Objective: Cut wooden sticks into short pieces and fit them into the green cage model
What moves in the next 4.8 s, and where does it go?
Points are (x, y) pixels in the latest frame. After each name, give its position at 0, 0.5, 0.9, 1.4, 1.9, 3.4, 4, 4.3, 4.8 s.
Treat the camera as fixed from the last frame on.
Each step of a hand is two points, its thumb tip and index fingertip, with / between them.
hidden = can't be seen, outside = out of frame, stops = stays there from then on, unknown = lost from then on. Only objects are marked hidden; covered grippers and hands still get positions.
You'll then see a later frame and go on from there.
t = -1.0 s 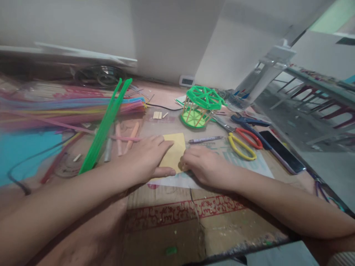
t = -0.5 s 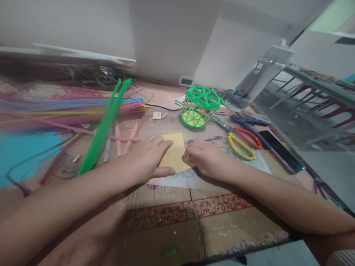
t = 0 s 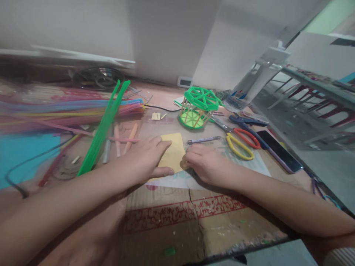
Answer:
short wooden stick piece: hidden hidden (193, 145) (195, 145) (189, 150) (171, 122) stops
pale pink pen: (117, 140) (117, 140) (117, 140) (117, 140) hidden hidden (110, 139) (118, 130) (114, 132)
bunch of green pipe cleaners: (104, 128) (104, 128) (104, 128) (104, 128) (104, 128) (99, 124) (89, 118) (80, 125) (80, 125)
left hand: (171, 170)/(170, 146) (171, 170)/(170, 147) (171, 170)/(170, 147) (170, 169)/(170, 147) (187, 161)/(195, 138) (117, 131)/(118, 135) (117, 136)/(108, 141) (120, 138)/(116, 145) (128, 136)/(122, 141)
right hand: (189, 162)/(184, 168) (188, 162)/(185, 168) (191, 146)/(191, 153) (202, 139)/(197, 148) (188, 162)/(192, 161) (190, 145)/(184, 138) (188, 146)/(181, 145) stops

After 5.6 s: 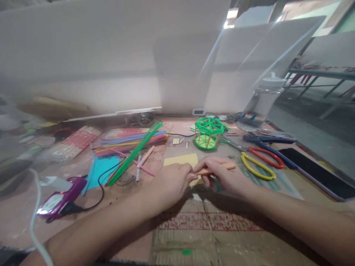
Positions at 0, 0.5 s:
orange pen-shaped craft knife: (214, 169) (227, 153)
left hand: (192, 175)/(187, 180) (173, 155)/(173, 153)
right hand: (205, 160)/(197, 172) (216, 147)/(219, 155)

